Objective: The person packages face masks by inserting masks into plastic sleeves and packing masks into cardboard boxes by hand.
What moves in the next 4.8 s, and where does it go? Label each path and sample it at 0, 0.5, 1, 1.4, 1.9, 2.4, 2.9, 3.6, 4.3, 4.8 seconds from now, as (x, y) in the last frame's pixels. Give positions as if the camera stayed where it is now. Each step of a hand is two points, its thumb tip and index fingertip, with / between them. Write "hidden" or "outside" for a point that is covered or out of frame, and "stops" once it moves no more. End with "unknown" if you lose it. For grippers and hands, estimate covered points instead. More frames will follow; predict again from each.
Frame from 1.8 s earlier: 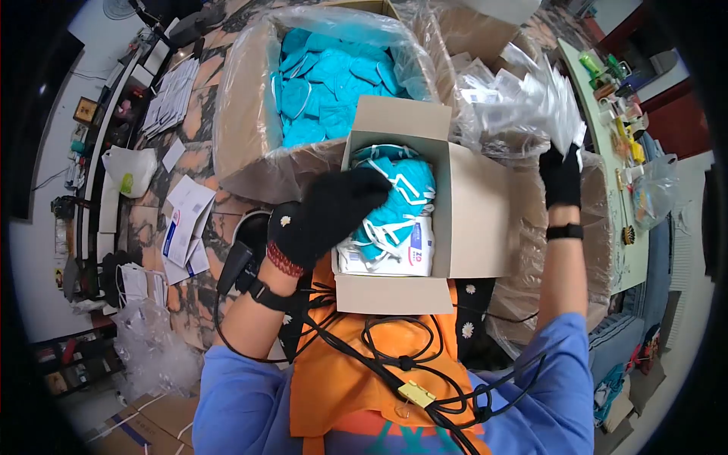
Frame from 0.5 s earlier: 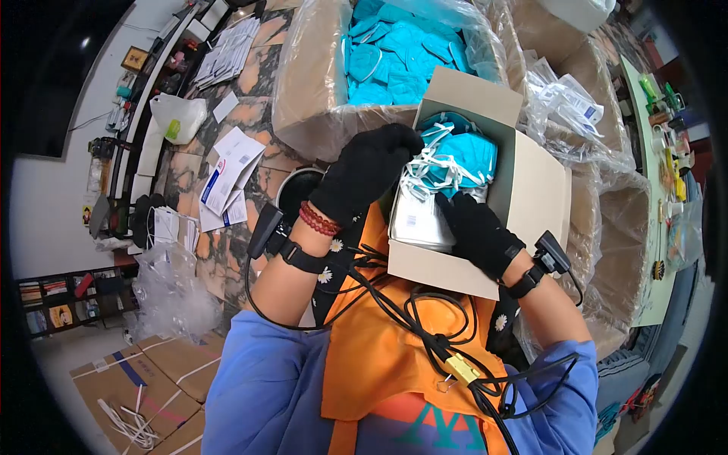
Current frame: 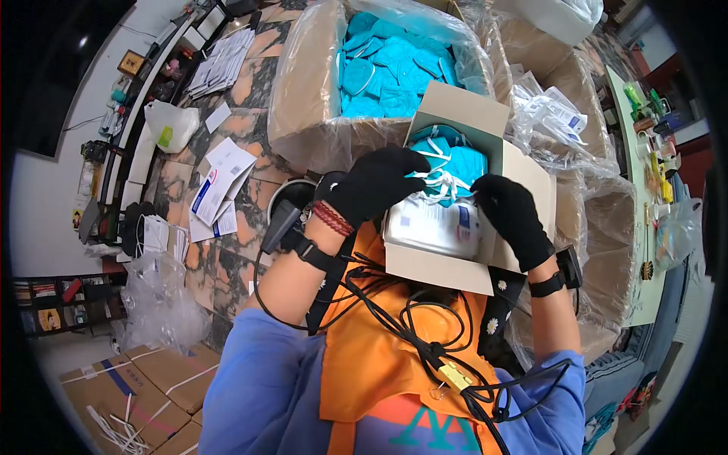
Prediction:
bunch of clear and white plastic mask sleeves: (435, 227) (426, 220) (444, 201) (440, 213) (470, 162) (440, 195) (438, 203) (475, 175) (448, 171) (484, 165)
left hand: (423, 185)/(427, 169) (413, 178)/(414, 169) (436, 178)/(442, 166) (432, 168)/(432, 166) (430, 202)/(428, 183) (418, 215)/(424, 205) (432, 190)/(439, 181) (439, 186)/(421, 175) (418, 228)/(431, 196) (420, 220)/(424, 194)
right hand: (474, 204)/(475, 191) (436, 229)/(434, 205) (458, 195)/(460, 185) (444, 232)/(443, 230) (497, 184)/(486, 155) (450, 213)/(450, 203) (444, 203)/(449, 198) (502, 180)/(493, 161) (463, 199)/(461, 194) (505, 182)/(498, 167)

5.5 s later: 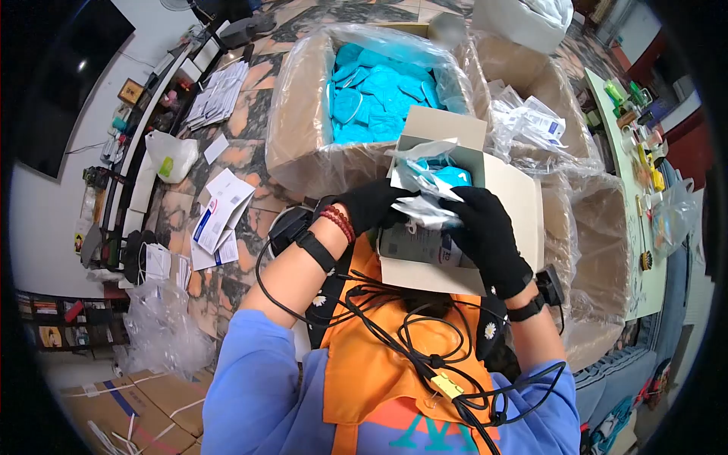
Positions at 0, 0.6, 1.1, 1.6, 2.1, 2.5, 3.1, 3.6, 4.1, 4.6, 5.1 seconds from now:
bunch of clear and white plastic mask sleeves: (427, 188) (426, 215) (426, 221) (424, 215) (433, 214) (425, 215) (432, 213) stops
left hand: (408, 212)/(416, 192) (421, 202)/(414, 183) (428, 212)/(426, 205) (420, 212)/(421, 209) (405, 183)/(405, 183) (428, 219)/(426, 204) (430, 213)/(430, 209) (427, 208)/(424, 204) (426, 220)/(424, 215) (414, 206)/(409, 208) (407, 180)/(405, 175)
right hand: (454, 227)/(451, 201) (439, 217)/(447, 197) (435, 221)/(439, 210) (433, 224)/(432, 222) (457, 228)/(462, 224) (443, 222)/(448, 212) (445, 228)/(445, 224) (445, 219)/(447, 207) (434, 221)/(434, 219) (438, 243)/(440, 238) (454, 238)/(461, 237)

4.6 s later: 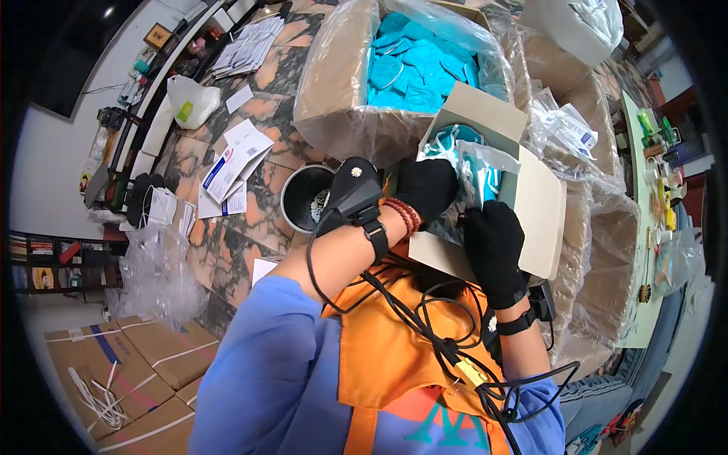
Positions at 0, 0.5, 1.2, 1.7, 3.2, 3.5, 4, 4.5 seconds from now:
bunch of clear and white plastic mask sleeves: (470, 188) (467, 192) (484, 222) (496, 195) (526, 191) (546, 191) (541, 201) (569, 209)
left hand: (446, 181)/(441, 182) (442, 154)/(441, 149) (469, 214)/(474, 192) (471, 206)/(477, 174) (470, 215)/(476, 200) (465, 198)/(466, 200) (484, 201)/(487, 191) (463, 187)/(458, 165)
right hand: (469, 221)/(472, 217) (486, 220)/(492, 220) (547, 226)/(554, 214) (504, 196)/(519, 170) (564, 208)/(560, 204) (584, 212)/(580, 206) (573, 214)/(568, 208) (581, 248)/(598, 227)

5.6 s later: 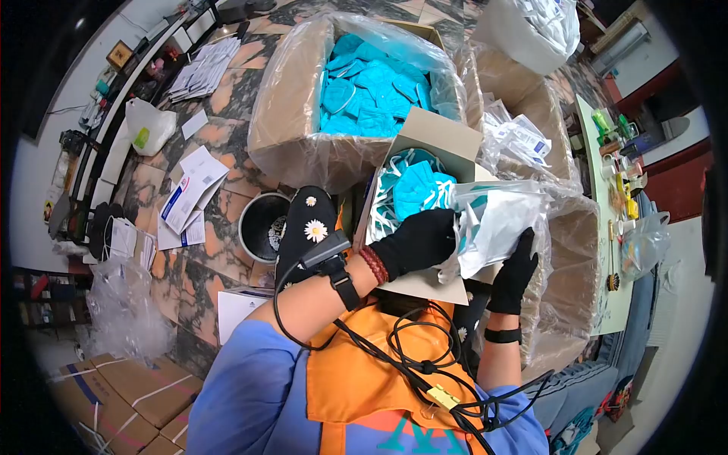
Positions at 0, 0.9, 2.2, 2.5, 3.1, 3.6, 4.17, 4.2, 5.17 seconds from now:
bunch of clear and white plastic mask sleeves: (500, 225) (491, 221) (521, 224) (528, 236) (520, 233) (506, 238) (503, 235) (506, 235) (491, 223)
left hand: (445, 242)/(456, 223) (447, 226)/(444, 209) (412, 202)/(413, 196) (441, 220)/(437, 181) (480, 236)/(479, 206) (471, 247)/(475, 204) (447, 261)/(448, 254) (446, 263)/(446, 255) (412, 181)/(419, 198)
right hand: (517, 247)/(528, 228) (517, 236)/(519, 238) (530, 248)/(543, 241) (524, 251)/(535, 239) (487, 230)/(510, 213) (511, 248)/(502, 237) (541, 239)/(527, 232) (542, 240)/(528, 232) (518, 238)/(504, 231)

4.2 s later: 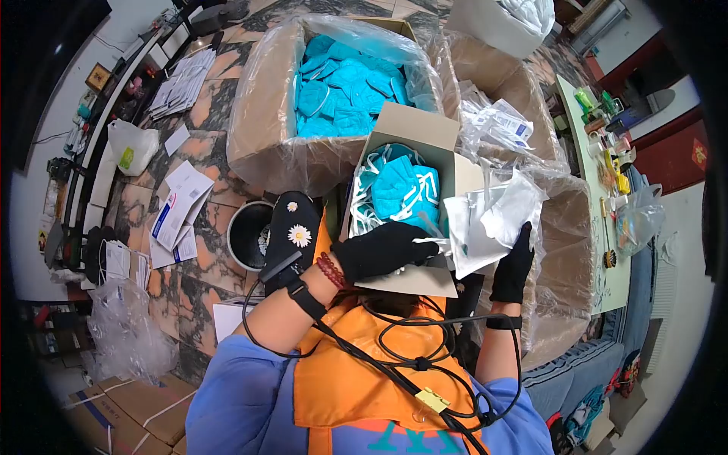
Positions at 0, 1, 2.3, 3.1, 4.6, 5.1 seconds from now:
bunch of clear and white plastic mask sleeves: (491, 223) (473, 212) (538, 181) (493, 114) stops
stack of teal face masks with white straps: hidden hidden (413, 218) (410, 208) (409, 221) (395, 240)
left hand: (429, 257)/(429, 249) (385, 178)/(393, 194) (407, 227)/(397, 204) (411, 225)/(402, 208) (390, 190)/(398, 179) (395, 208)/(410, 194)
right hand: (529, 225)/(514, 218) (504, 224)/(489, 219) (524, 210)/(541, 194) (509, 142)/(537, 118) (431, 246)/(445, 199) (423, 244)/(446, 192)

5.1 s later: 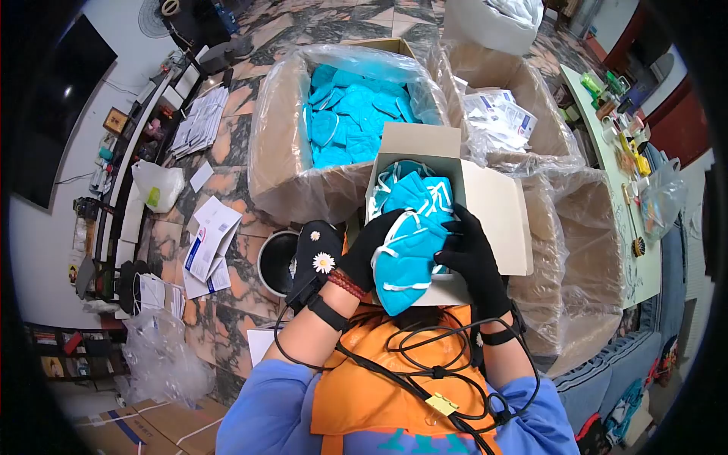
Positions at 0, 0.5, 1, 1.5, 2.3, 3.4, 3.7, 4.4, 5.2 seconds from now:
stack of teal face masks with white straps: (407, 259) (429, 241) (428, 246) (440, 227) (481, 193) (459, 218) (448, 240) (446, 228) (428, 241)
left hand: (403, 229)/(417, 214) (383, 211)/(389, 202) (406, 224)/(399, 192) (419, 230)/(424, 217) (418, 246)/(417, 242) (414, 230)/(421, 227) (372, 194)/(374, 201) (424, 240)/(428, 231) (408, 267)/(422, 241)
right hand: (434, 260)/(453, 207) (449, 250)/(455, 230) (453, 248)/(456, 237) (460, 226)/(459, 222) (487, 206)/(477, 203) (443, 235)/(445, 233) (416, 279)/(422, 256) (442, 243)/(433, 252) (477, 219)/(470, 222)

